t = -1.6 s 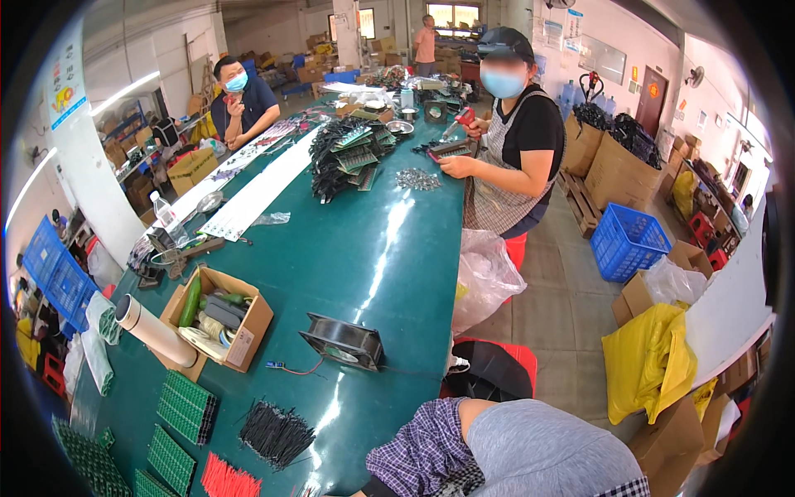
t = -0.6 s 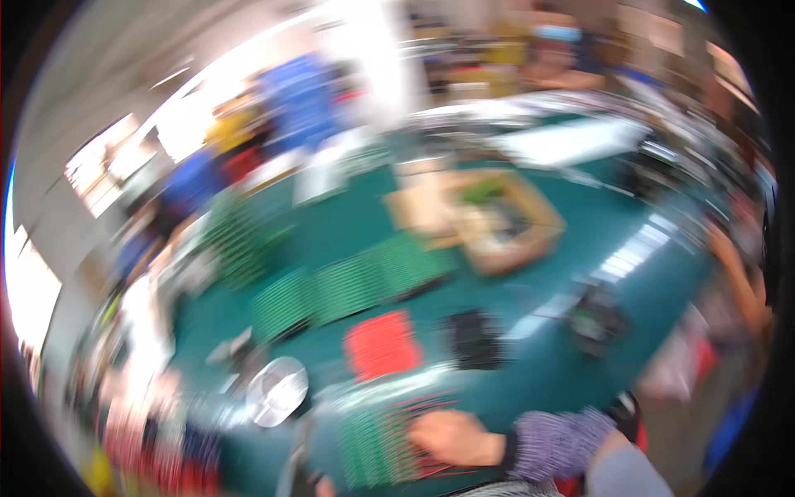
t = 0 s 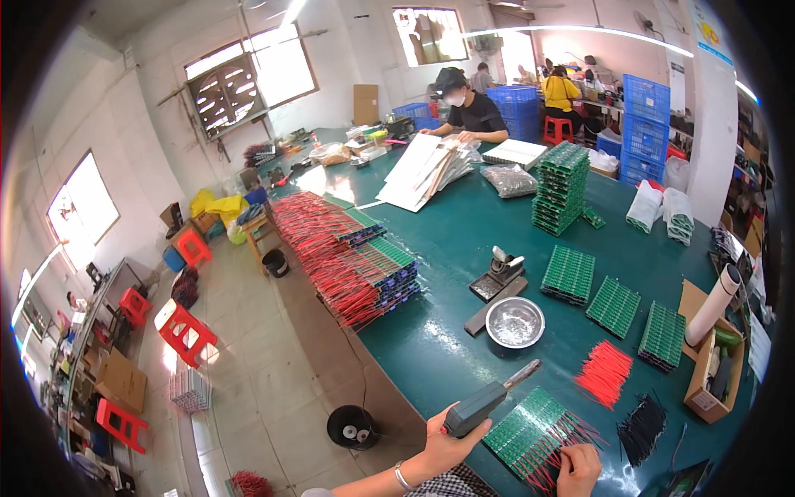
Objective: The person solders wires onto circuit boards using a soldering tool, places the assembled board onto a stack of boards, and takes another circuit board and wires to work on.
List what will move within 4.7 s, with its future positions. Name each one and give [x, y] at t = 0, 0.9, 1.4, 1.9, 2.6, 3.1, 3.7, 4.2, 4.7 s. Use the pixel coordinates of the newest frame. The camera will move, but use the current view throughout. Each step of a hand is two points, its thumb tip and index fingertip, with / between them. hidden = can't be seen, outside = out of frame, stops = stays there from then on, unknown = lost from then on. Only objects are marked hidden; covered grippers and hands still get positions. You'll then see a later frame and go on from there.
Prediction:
dark green soldering gun: [482, 404] [494, 401] [502, 403] [503, 403] [505, 404] [508, 356] hidden hidden hidden
left hand: [489, 422]/[482, 408] [499, 416]/[491, 406] [506, 417]/[498, 411] [507, 417]/[500, 409] [509, 419]/[500, 412] [482, 403]/[483, 386] [447, 363]/[456, 355] [406, 350]/[416, 343] [453, 360]/[458, 356]
right hand: [567, 454]/[565, 449] [569, 468]/[566, 463] [578, 484]/[577, 479] [594, 484]/[597, 479] [585, 483]/[589, 477] [564, 477]/[569, 473] [572, 471]/[574, 468] stops

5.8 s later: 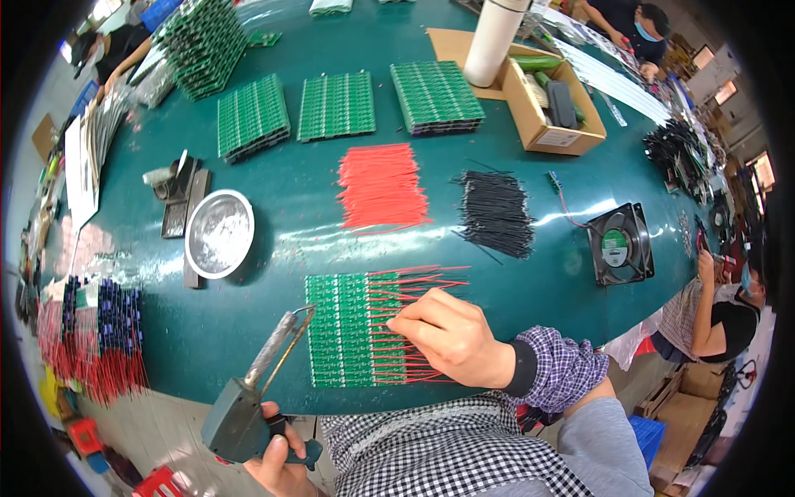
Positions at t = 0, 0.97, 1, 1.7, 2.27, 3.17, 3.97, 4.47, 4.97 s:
dark green soldering gun: [244, 410] [319, 416] [319, 416] [308, 425] [312, 425] [310, 430] [315, 429] [317, 432] [312, 438]
left hand: [271, 437]/[243, 399] [338, 430]/[324, 417] [338, 429]/[325, 417] [332, 436]/[315, 423] [332, 435]/[315, 415] [335, 439]/[321, 427] [339, 439]/[323, 427] [341, 443]/[328, 433] [337, 445]/[322, 434]

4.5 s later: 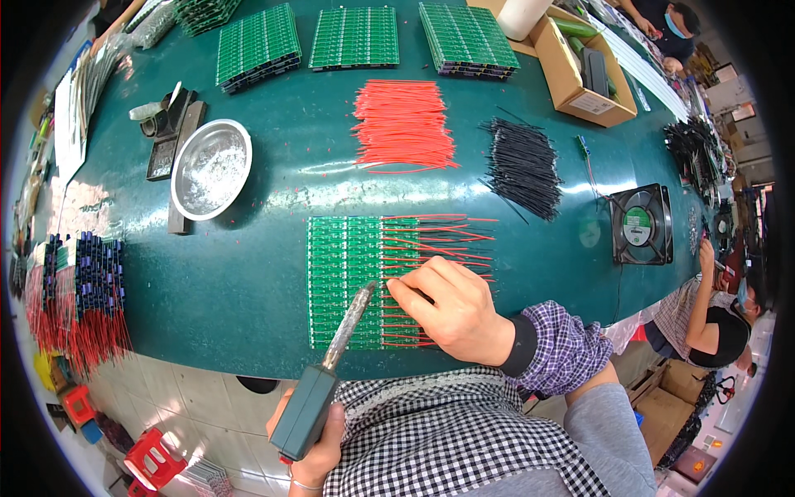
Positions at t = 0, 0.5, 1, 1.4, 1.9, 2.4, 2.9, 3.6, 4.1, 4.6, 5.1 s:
dark green soldering gun: [309, 399] [304, 406] [318, 401] [312, 406] [310, 409] [321, 402] [315, 403] [314, 407] [319, 408] [210, 437] [200, 340]
left hand: [336, 412]/[321, 400] [331, 414]/[315, 401] [339, 412]/[324, 401] [338, 415]/[325, 406] [337, 415]/[321, 405] [342, 411]/[327, 400] [340, 410]/[325, 401] [337, 414]/[323, 405] [339, 418]/[328, 411] [246, 409]/[206, 396] [233, 341]/[208, 328]

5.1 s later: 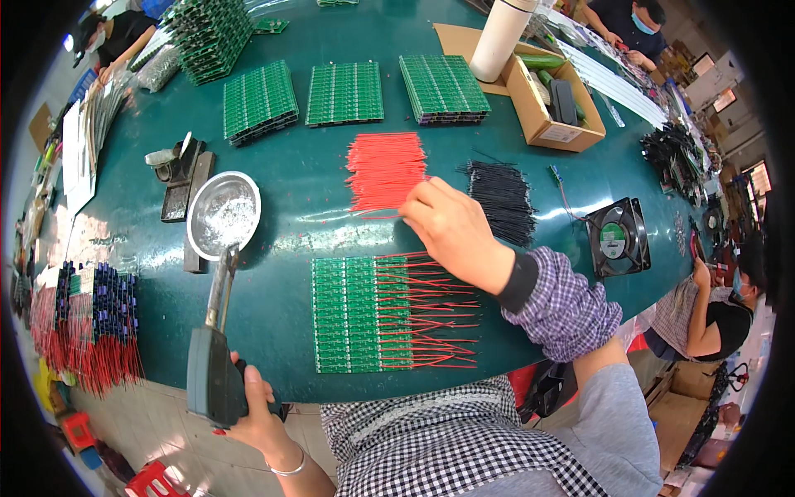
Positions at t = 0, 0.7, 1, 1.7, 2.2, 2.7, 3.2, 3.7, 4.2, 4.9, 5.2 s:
dark green soldering gun: [215, 367] [220, 402] [222, 403] [222, 395] [220, 401] [221, 404] [228, 415] [245, 430] [308, 438] [327, 430] [320, 439]
small bunch of black wires: hidden hidden hidden hidden [485, 225] [490, 226] [462, 254] [466, 247] [406, 341] stops
left hand: [246, 367]/[222, 356] [254, 399]/[226, 387] [258, 400]/[229, 386] [255, 393]/[233, 382] [254, 397]/[236, 387] [254, 400]/[236, 389] [258, 410]/[238, 398] [282, 435]/[252, 414] [332, 448]/[306, 431] [347, 441]/[333, 433] [344, 447]/[331, 441]
right hand: [420, 222]/[413, 218] [387, 213]/[385, 202] [384, 204]/[386, 200] [486, 234]/[488, 218] [489, 228]/[490, 225] [505, 234]/[501, 224] [490, 256]/[486, 249] [484, 266]/[478, 255] [408, 350]/[391, 339] stops

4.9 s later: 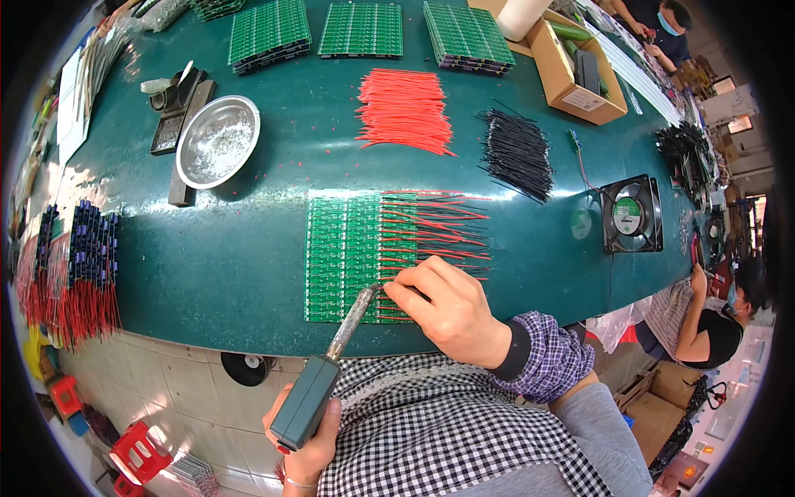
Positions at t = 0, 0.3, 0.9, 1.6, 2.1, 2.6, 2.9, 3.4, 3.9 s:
dark green soldering gun: [312, 390] [303, 400] [300, 401] [312, 398] [310, 400] [300, 406] [274, 384] [165, 275] [275, 392]
left hand: [332, 404]/[318, 393] [329, 411]/[315, 403] [328, 409]/[311, 400] [332, 413]/[319, 402] [333, 412]/[319, 402] [328, 414]/[313, 404] [300, 392]/[275, 368] [201, 279]/[183, 268] [304, 405]/[276, 380]
right hand: [408, 305]/[393, 285] [407, 304]/[392, 285] [407, 312]/[395, 291] [404, 313]/[391, 293] [404, 314]/[392, 293] [405, 314]/[392, 292] [408, 313]/[392, 292] [411, 308]/[394, 294] [407, 320]/[396, 301]

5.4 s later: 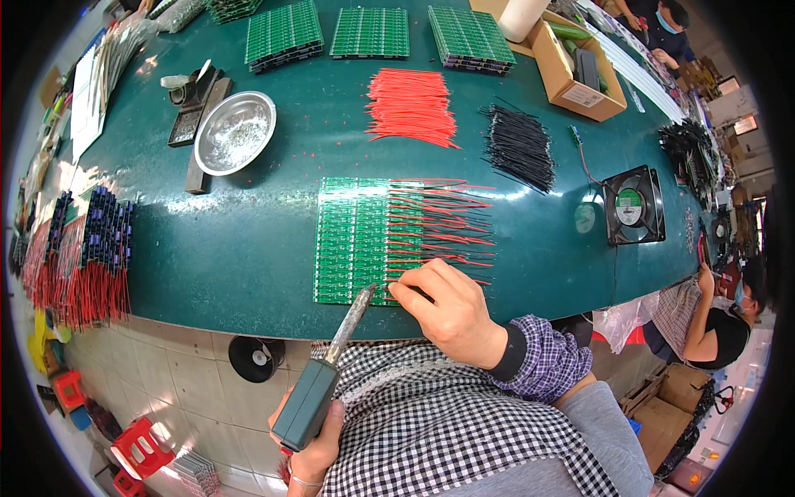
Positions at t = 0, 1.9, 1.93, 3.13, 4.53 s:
dark green soldering gun: [312, 391] [314, 402] [314, 402] [255, 377] [264, 269]
green circuit board panel with red wires: [370, 241] [370, 241] [370, 241] [370, 241] [394, 254]
left hand: [335, 402]/[320, 391] [336, 414]/[321, 404] [336, 415]/[321, 405] [280, 383]/[248, 362] [291, 292]/[289, 269]
right hand: [409, 304]/[398, 287] [416, 320]/[402, 302] [416, 320]/[402, 302] [431, 324]/[419, 305] [431, 265]/[425, 194]

